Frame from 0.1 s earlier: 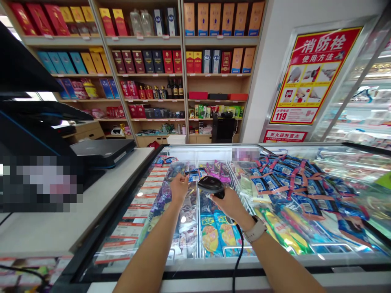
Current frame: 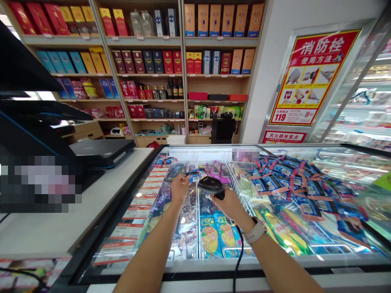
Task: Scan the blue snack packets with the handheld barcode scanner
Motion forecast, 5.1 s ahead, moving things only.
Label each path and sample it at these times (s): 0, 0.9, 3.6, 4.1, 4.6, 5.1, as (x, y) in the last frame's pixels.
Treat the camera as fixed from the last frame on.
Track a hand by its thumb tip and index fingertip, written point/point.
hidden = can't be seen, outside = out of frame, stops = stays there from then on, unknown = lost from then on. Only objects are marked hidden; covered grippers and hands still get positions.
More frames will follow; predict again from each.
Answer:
black and yellow barcode scanner: (213, 188) (293, 187) (238, 192) (318, 197) (319, 196) (262, 181)
blue snack packet: (193, 177) (260, 157) hidden hidden hidden hidden
blue snack packet: hidden hidden hidden (282, 159) (293, 166) hidden
left hand: (188, 176)/(185, 184) (253, 162)/(249, 163) unknown
right hand: (211, 197)/(215, 194) (297, 179)/(288, 182) (232, 187)/(233, 189) (326, 188)/(316, 197) (326, 190)/(314, 195) (260, 175)/(258, 177)

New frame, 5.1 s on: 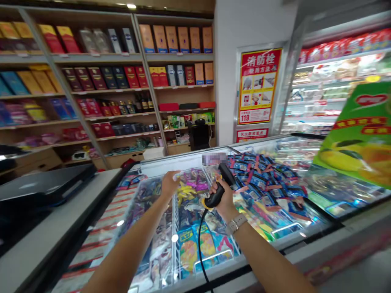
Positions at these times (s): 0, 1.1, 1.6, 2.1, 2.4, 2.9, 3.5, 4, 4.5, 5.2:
black and yellow barcode scanner: (221, 185) (183, 200) (187, 203) (179, 197) (181, 197) (243, 192) (251, 191) (193, 192) (188, 199) (182, 196)
blue snack packet: hidden (167, 192) (163, 191) (160, 189) (161, 189) (221, 169) (237, 160) hidden hidden hidden
blue snack packet: hidden hidden hidden hidden hidden (156, 188) (156, 188) (154, 188) (171, 193) (161, 189)
left hand: (179, 177)/(180, 172) (164, 191)/(166, 186) unknown
right hand: (218, 180)/(218, 181) (178, 193)/(180, 195) (178, 200)/(182, 202) (177, 206)/(180, 210) (177, 205)/(182, 211) (243, 182)/(240, 190) (251, 182)/(245, 189) (187, 188)/(191, 189) (183, 194)/(181, 191) (180, 205)/(186, 212)

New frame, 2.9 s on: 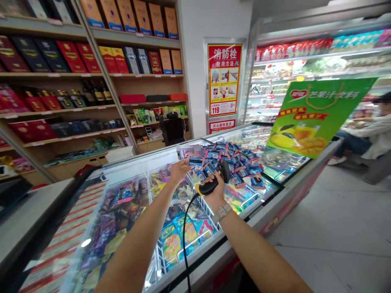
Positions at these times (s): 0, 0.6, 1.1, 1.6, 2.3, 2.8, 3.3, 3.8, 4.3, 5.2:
black and yellow barcode scanner: (216, 179) (223, 177) (169, 189) (165, 197) (158, 195) (157, 197) (199, 179) (227, 170) (227, 169) (168, 210)
blue snack packet: (195, 162) (210, 152) hidden hidden hidden hidden hidden hidden hidden hidden
blue snack packet: (125, 194) (125, 194) (123, 194) (145, 195) (132, 192) (133, 193) (159, 174) (218, 146) hidden hidden
left hand: (193, 167)/(192, 166) (211, 156)/(209, 151) (127, 195)/(120, 192) (154, 200)/(144, 185) (131, 195)/(133, 195) (133, 194)/(136, 195) (160, 179)/(158, 179) (218, 150)/(215, 150) (199, 145)/(198, 145) (142, 208)/(144, 218)
right hand: (215, 170)/(214, 178) (222, 169)/(218, 176) (162, 186)/(167, 186) (158, 192)/(156, 190) (156, 204)/(163, 210) (156, 205)/(165, 212) (197, 170)/(196, 171) (229, 164)/(226, 169) (228, 162)/(224, 167) (158, 207)/(161, 210)

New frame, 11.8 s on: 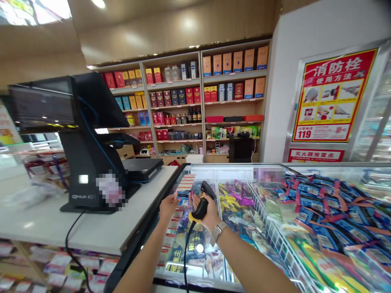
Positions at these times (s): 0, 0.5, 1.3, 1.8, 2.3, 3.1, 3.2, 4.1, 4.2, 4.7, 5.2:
black and yellow barcode scanner: (203, 202) (239, 197) (330, 211) (247, 200) (243, 206) (223, 204) (210, 202) (304, 199) (320, 202) (330, 207) (254, 197)
blue snack packet: hidden hidden hidden (229, 190) (218, 190) (191, 190) (190, 190) (180, 190) stops
blue snack packet: hidden hidden hidden hidden hidden hidden hidden hidden hidden (290, 199) (219, 184)
right hand: (203, 195)/(204, 196) (237, 190)/(237, 191) (324, 202)/(326, 203) (243, 192)/(243, 194) (237, 205)/(239, 211) (220, 196)/(220, 197) (209, 196)/(208, 196) (301, 191)/(302, 192) (319, 194)/(320, 195) (325, 197)/(328, 199) (248, 193)/(250, 198)

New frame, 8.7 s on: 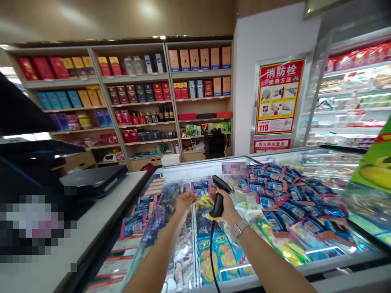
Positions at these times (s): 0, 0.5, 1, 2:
black and yellow barcode scanner: (219, 197) (206, 204) (196, 211) (245, 191)
blue snack packet: (201, 190) (184, 194) (176, 202) (133, 216)
left hand: (198, 193)/(197, 197) (183, 200)/(183, 204) (177, 203)/(176, 207) (209, 191)/(212, 187)
right hand: (217, 189)/(217, 191) (203, 212)/(210, 221) (188, 207)/(190, 210) (240, 183)/(244, 184)

